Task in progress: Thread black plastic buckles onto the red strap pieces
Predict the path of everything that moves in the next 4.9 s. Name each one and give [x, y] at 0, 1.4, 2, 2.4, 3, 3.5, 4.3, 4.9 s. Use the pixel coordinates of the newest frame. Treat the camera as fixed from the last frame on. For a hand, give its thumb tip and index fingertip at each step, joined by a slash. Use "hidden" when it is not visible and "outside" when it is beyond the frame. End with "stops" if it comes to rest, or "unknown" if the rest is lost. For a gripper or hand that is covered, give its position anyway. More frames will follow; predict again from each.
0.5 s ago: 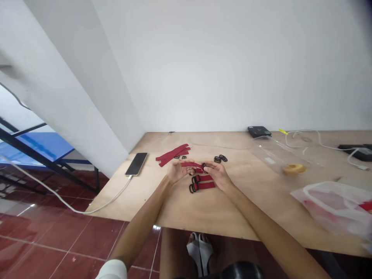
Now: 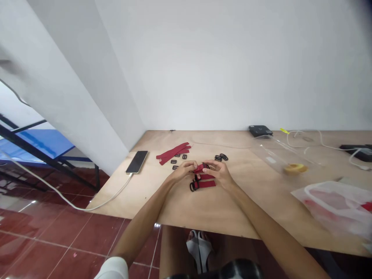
black plastic loop buckle: [206, 166] [187, 161] [193, 167] stops
black plastic slider buckle: [204, 166] [190, 160] [197, 166] stops
left hand: [199, 167]/[196, 170] [193, 164]/[193, 158] [186, 160]/[188, 159] [188, 159]/[189, 156] [183, 158]/[188, 157] [173, 156]/[177, 155] [186, 160]/[188, 161] [173, 155]/[173, 152]
right hand: [203, 170]/[203, 163] [217, 159]/[217, 159] [219, 163]/[215, 161] [218, 163]/[215, 162] [216, 165]/[216, 165] [217, 165]/[216, 166] [217, 162]/[216, 161] [218, 162]/[216, 162]

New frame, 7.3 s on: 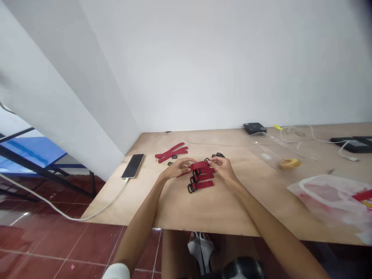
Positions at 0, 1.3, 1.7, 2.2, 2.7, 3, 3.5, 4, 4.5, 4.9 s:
black plastic loop buckle: [208, 161] [210, 162] [211, 162] [217, 163] [217, 164] [216, 164] [216, 165] stops
black plastic slider buckle: [183, 162] [183, 162] [183, 162] [183, 162] [183, 162] [188, 157] [190, 156] [191, 158] [195, 161] [194, 161]
left hand: [193, 169]/[197, 163] [192, 167]/[192, 159] [192, 164]/[193, 163] [183, 158]/[183, 157] [184, 161]/[187, 161] [188, 157]/[189, 155] [190, 157]/[191, 155] [192, 161]/[192, 157] [194, 164]/[194, 160] [194, 162]/[194, 159]

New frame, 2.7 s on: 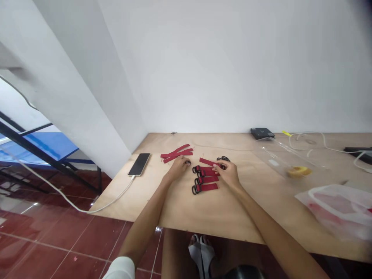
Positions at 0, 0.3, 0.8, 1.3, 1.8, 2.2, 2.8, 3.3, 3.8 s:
red strap piece: [208, 162] [205, 161] [206, 161] [205, 163] [206, 166] [205, 166] [203, 165] [202, 165] [199, 161]
black plastic loop buckle: [223, 167] [221, 167] [222, 168] [219, 168] [219, 168] [219, 169] [218, 168] [217, 169] [211, 164]
black plastic slider buckle: [188, 163] [194, 158] [196, 158] [197, 159] [200, 163] [199, 163] [203, 164] [203, 166] [209, 164]
left hand: [189, 163]/[191, 163] [193, 158]/[195, 156] [196, 159]/[196, 156] [197, 162]/[197, 158] [200, 166]/[200, 162] [199, 164]/[199, 161] [203, 167]/[201, 162] [203, 168]/[203, 166] [194, 163]/[197, 158]
right hand: [213, 163]/[214, 163] [211, 164]/[212, 163] [211, 164]/[210, 163] [210, 165]/[209, 164] [208, 166]/[208, 165] [210, 168]/[210, 166] [210, 167]/[210, 165] [205, 171]/[207, 164] [208, 168]/[211, 163]

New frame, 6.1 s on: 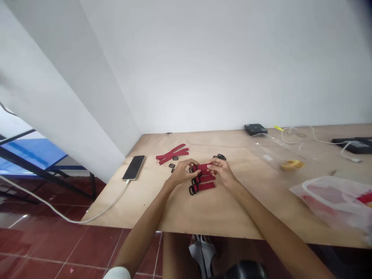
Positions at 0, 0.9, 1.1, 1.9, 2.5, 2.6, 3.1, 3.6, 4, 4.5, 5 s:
red strap piece: hidden hidden hidden [178, 153] [200, 164] stops
black plastic loop buckle: hidden [216, 158] [216, 158] [217, 162] [212, 159] [211, 159] [209, 162] [206, 169] [213, 162] stops
black plastic slider buckle: [195, 167] [190, 161] [195, 163] stops
left hand: [199, 171]/[198, 165] [191, 163]/[191, 158] [191, 165]/[196, 161] [174, 155]/[177, 154] [194, 164]/[195, 165] [194, 165]/[195, 166] [193, 165]/[195, 165] [200, 169]/[199, 164] [196, 166]/[195, 159] [195, 165]/[194, 163] [196, 165]/[194, 164]
right hand: [207, 166]/[209, 164] [218, 163]/[215, 158] [217, 163]/[215, 157] [216, 163]/[216, 164] [210, 161]/[213, 161] [210, 161]/[213, 161] [210, 164]/[210, 164] [199, 171]/[207, 172] [207, 164]/[210, 160] stops

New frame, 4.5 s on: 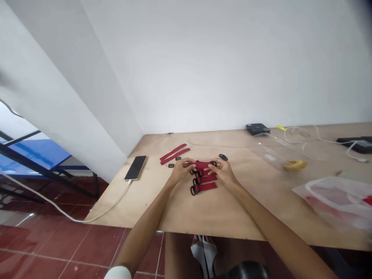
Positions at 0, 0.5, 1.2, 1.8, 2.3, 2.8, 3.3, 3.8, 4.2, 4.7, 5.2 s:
red strap piece: [202, 164] [201, 165] [209, 160] [210, 161] [212, 158] [206, 158] [202, 160] [202, 160] [202, 161] stops
black plastic loop buckle: [213, 164] [214, 164] [222, 160] [224, 162] [226, 160] [222, 161] [217, 163] stops
black plastic slider buckle: [178, 158] [178, 158] [178, 159] [180, 160] [179, 161] [181, 158] [191, 158] [192, 158] [192, 158] [196, 162] [195, 161]
left hand: [197, 165]/[195, 164] [197, 165]/[195, 164] [178, 162]/[181, 159] [181, 162]/[182, 160] [181, 162]/[182, 161] [183, 160]/[184, 158] [192, 160]/[193, 156] [192, 160]/[193, 156] [192, 161]/[193, 156] [195, 165]/[195, 160] [195, 165]/[195, 160]
right hand: [208, 165]/[209, 162] [207, 164]/[209, 163] [216, 160]/[218, 159] [215, 162]/[219, 161] [218, 158]/[220, 158] [214, 159]/[215, 158] [210, 161]/[211, 160] [210, 162]/[211, 160] [209, 162]/[209, 161] stops

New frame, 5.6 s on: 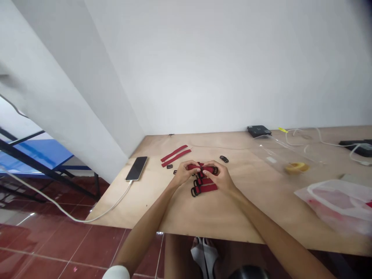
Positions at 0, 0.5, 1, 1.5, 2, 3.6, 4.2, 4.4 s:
red strap piece: [200, 167] [196, 167] [200, 168] [201, 171] [205, 172] [205, 161] hidden hidden
red strap piece: [176, 157] [176, 157] [176, 157] [176, 157] [176, 157] [176, 157] [197, 159] [202, 163]
black plastic loop buckle: [215, 170] [210, 167] [208, 166] [207, 170] hidden [195, 161] hidden hidden
black plastic loop buckle: [224, 159] [224, 159] [224, 159] [224, 159] [224, 159] [223, 161] [216, 162] [213, 163]
left hand: [201, 169]/[200, 167] [191, 163]/[196, 165] [196, 167]/[196, 171] [199, 170]/[198, 175] [202, 172]/[199, 175] [193, 159]/[194, 156] [193, 161]/[195, 157] [199, 167]/[201, 162]
right hand: [203, 171]/[203, 166] [207, 170]/[206, 165] [206, 171]/[206, 164] [204, 176]/[203, 168] [201, 177]/[200, 170] [224, 162]/[220, 163] [215, 162]/[217, 162] [213, 163]/[215, 163]

